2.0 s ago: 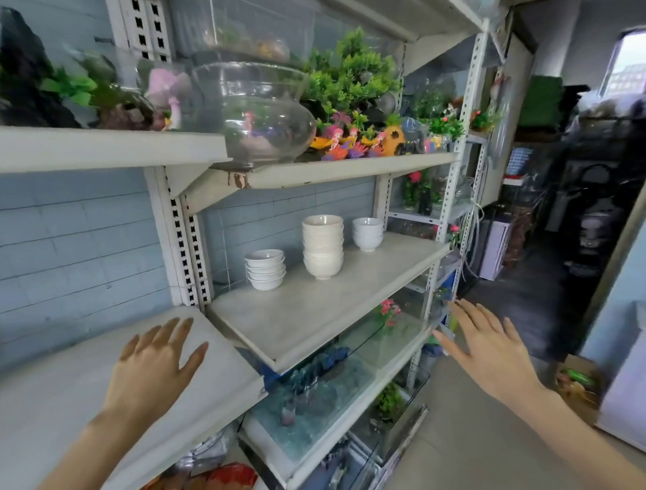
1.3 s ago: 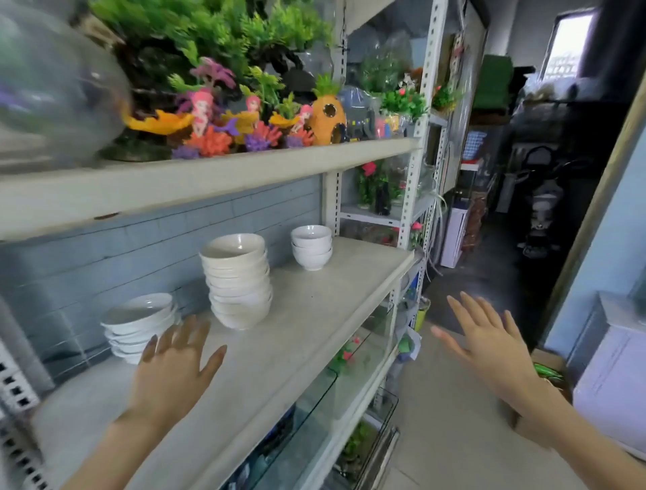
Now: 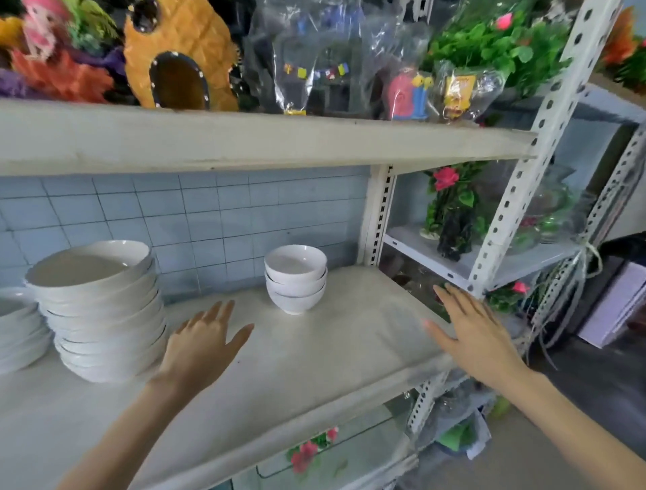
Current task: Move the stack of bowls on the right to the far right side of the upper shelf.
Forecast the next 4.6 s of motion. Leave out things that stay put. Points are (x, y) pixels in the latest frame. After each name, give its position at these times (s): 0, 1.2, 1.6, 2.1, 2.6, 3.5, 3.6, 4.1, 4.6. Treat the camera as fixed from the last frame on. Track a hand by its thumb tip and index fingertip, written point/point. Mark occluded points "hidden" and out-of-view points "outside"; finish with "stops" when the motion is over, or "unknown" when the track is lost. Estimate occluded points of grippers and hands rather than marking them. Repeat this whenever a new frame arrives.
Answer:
stack of three white bowls: (296, 278) (301, 276) (307, 269) (307, 286) outside outside outside hidden hidden
left hand: (253, 319)/(234, 292) (306, 316)/(277, 262) (318, 313)/(276, 258) (330, 346)/(254, 280) outside outside outside unknown
right hand: (420, 314)/(435, 281) (319, 305)/(314, 245) (334, 300)/(318, 236) (364, 326)/(324, 242) outside/(136, 385) outside outside unknown

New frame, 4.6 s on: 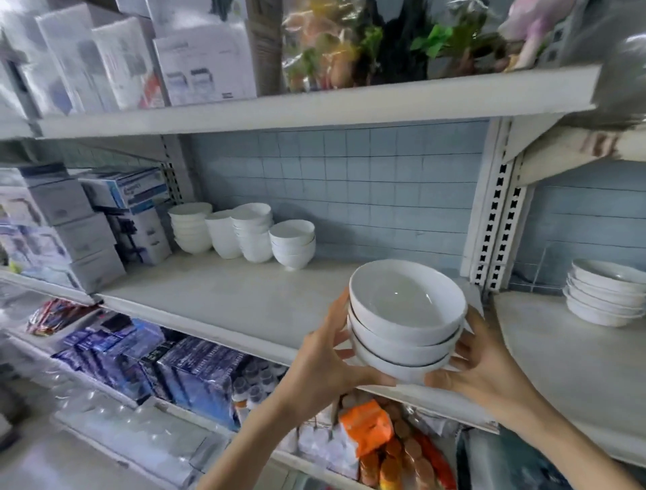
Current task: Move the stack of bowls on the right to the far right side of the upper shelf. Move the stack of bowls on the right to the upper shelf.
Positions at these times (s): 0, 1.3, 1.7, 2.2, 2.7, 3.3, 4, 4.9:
stack of three white bowls: (406, 318) (284, 204) (287, 212) (284, 212) (283, 213) (283, 213) hidden hidden
left hand: (395, 380)/(367, 282) (282, 231)/(276, 207) (283, 233)/(274, 208) (272, 225)/(269, 209) (254, 238)/(264, 236) (266, 241)/(270, 232) (370, 289)/(376, 262) (611, 312)/(600, 284)
right hand: (452, 399)/(448, 306) (287, 227)/(305, 193) (292, 238)/(305, 209) (293, 237)/(309, 211) (308, 245)/(339, 241) (352, 285)/(428, 282) outside outside

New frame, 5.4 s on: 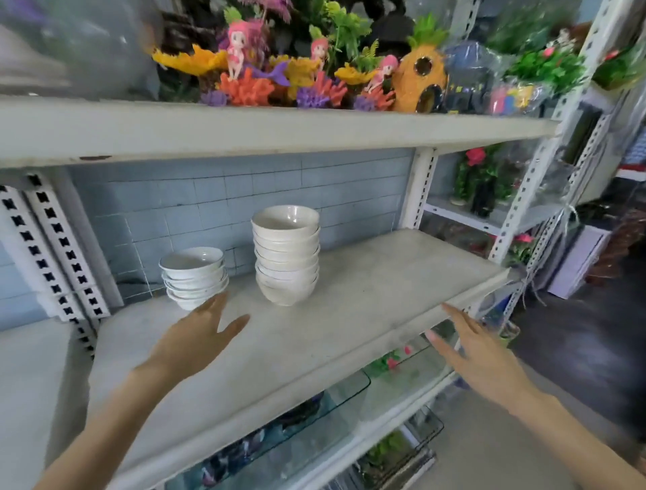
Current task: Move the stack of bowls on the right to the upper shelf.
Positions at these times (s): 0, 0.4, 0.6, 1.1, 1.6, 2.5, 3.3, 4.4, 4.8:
stack of three cream bowls: (286, 231) (286, 231) (286, 231) (289, 231) (288, 229) (293, 200) (356, 237) outside outside
left hand: (247, 314)/(232, 284) (283, 279)/(241, 243) (297, 267)/(265, 224) (298, 259)/(267, 225) (298, 257)/(270, 227) (297, 231)/(270, 197) (379, 266)/(310, 224) outside unknown
right hand: (429, 334)/(440, 297) (360, 272)/(366, 244) (332, 264)/(338, 226) (301, 251)/(298, 219) (305, 250)/(295, 216) (304, 223)/(303, 188) (402, 259)/(362, 214) outside unknown

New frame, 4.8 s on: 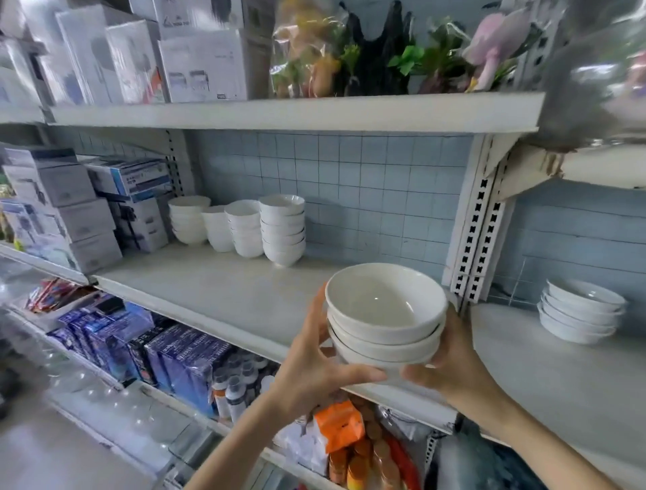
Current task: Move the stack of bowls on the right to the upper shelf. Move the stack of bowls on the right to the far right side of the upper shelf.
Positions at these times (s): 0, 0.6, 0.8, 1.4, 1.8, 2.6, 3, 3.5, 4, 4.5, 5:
stack of three cream bowls: (386, 318) (335, 278) (330, 272) (328, 253) stops
left hand: (385, 377)/(343, 280) (322, 307)/(313, 254) (316, 298)/(310, 250) (315, 269)/(310, 237) (318, 258)/(310, 235) (284, 252)/(292, 252) (296, 268)/(295, 270) (376, 317)/(369, 299) (520, 337)/(489, 320) (605, 354)/(557, 334) outside
right hand: (399, 374)/(411, 284) (328, 300)/(347, 256) (324, 297)/(339, 253) (314, 267)/(337, 238) (312, 248)/(335, 233) (353, 268)/(394, 268) (417, 323)/(484, 324) outside outside outside outside

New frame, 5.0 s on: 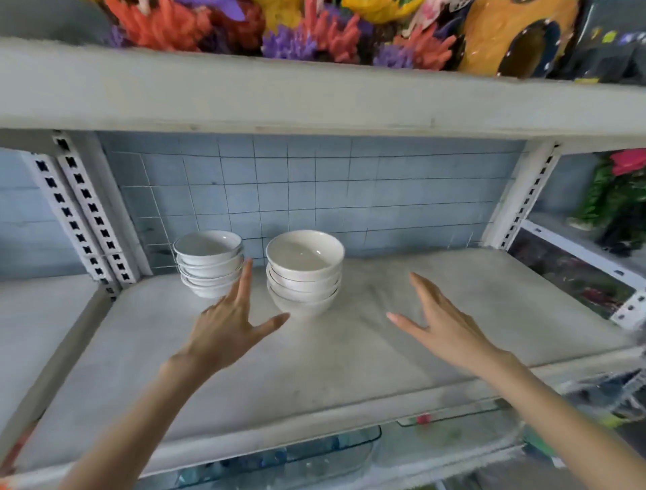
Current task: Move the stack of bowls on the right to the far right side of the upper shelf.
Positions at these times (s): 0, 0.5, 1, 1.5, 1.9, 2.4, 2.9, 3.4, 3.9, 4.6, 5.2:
stack of four cream bowls: (304, 272) (307, 268) (306, 269) (330, 247) (354, 268) (232, 313) outside outside outside outside outside
left hand: (288, 311)/(249, 250) (306, 310)/(269, 246) (301, 314)/(279, 246) (332, 304)/(283, 225) (377, 350)/(298, 247) (246, 441)/(147, 298) outside outside outside outside outside
right hand: (389, 313)/(409, 266) (323, 303)/(340, 234) (321, 306)/(335, 232) (359, 294)/(369, 207) (400, 335)/(390, 230) (286, 409)/(282, 262) outside outside outside outside outside

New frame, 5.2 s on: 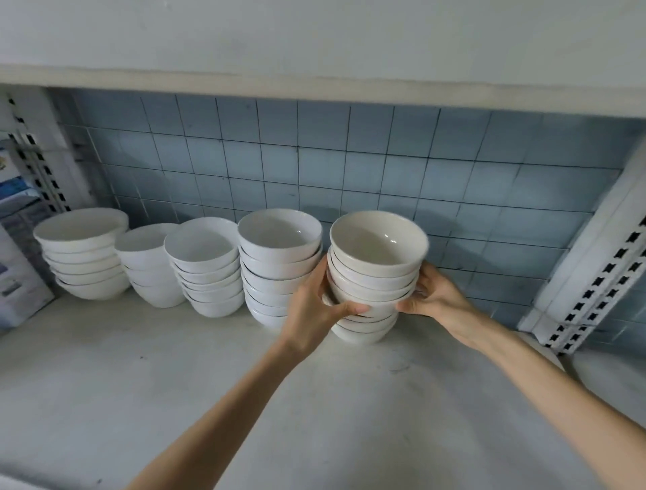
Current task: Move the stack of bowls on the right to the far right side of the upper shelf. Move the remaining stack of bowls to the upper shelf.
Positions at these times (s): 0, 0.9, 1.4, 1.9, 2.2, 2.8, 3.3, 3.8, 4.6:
left hand: (369, 308)/(344, 252) (381, 316)/(339, 266) (375, 314)/(331, 267) (332, 368)/(320, 334) (336, 393)/(305, 362) outside outside/(614, 414) outside/(644, 374) outside
right hand: (392, 314)/(391, 261) (391, 312)/(384, 268) (381, 308)/(389, 269) (464, 371)/(490, 344) (611, 478)/(638, 435) unknown

